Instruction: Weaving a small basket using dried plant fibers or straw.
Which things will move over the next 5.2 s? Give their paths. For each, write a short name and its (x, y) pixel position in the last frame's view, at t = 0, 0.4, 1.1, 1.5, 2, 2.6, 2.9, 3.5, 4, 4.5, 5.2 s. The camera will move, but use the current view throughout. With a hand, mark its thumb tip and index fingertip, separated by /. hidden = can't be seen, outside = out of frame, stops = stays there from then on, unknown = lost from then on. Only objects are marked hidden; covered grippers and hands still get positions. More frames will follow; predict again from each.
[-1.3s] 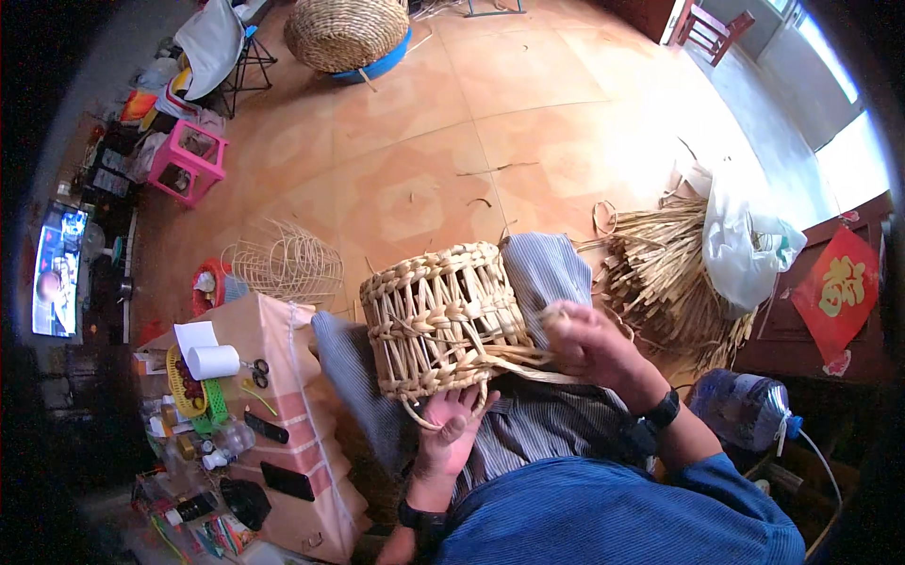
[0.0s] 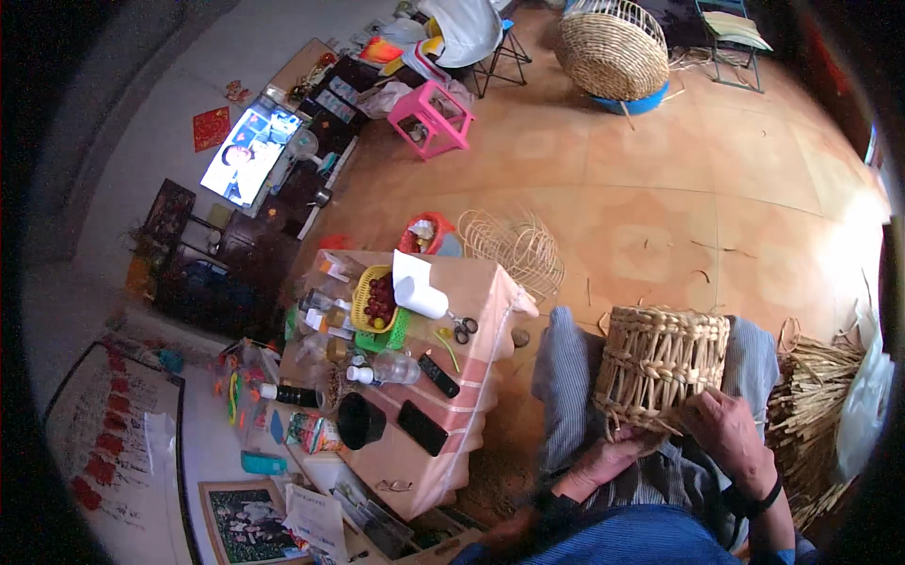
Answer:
left hand: (640, 446)/(659, 415) (643, 450)/(661, 416) (645, 448)/(658, 406) (628, 452)/(650, 419) (581, 411)/(584, 417) (598, 405)/(589, 413) stops
right hand: (688, 418)/(697, 414) (690, 431)/(701, 426) (727, 417)/(733, 415) (765, 410)/(766, 411) (753, 453)/(749, 453) (745, 454)/(742, 454) stops

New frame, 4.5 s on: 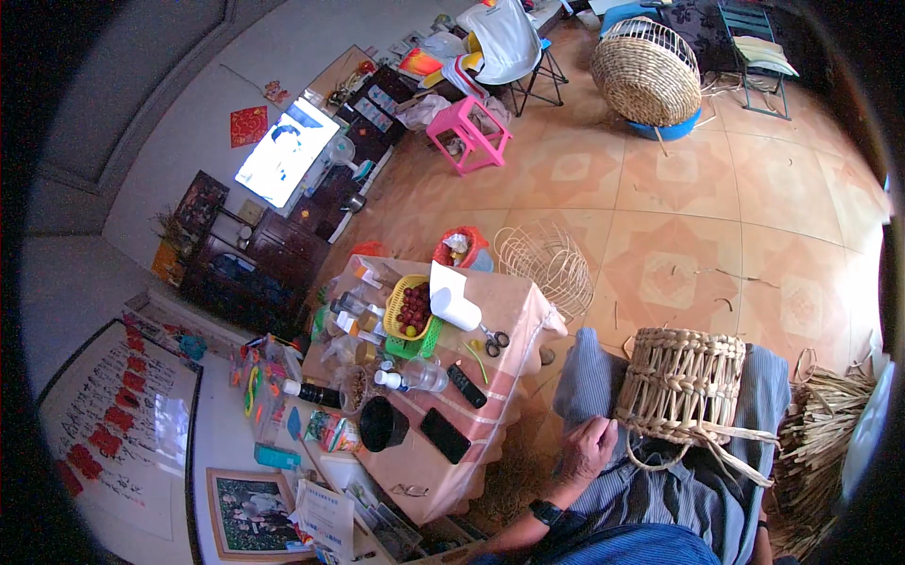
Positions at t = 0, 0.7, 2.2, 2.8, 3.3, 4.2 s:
single dried straw strand: hidden hidden hidden (732, 472) (807, 403) (707, 457)
left hand: (614, 421)/(606, 429) (611, 422)/(605, 428) (550, 410)/(542, 420) (540, 410)/(539, 412) (541, 406)/(539, 409) (688, 473)/(693, 454)
right hand: (754, 483)/(751, 483) (753, 485)/(750, 484) (778, 467)/(785, 459) (721, 491)/(721, 486) (796, 420)/(805, 411) (695, 478)/(706, 472)

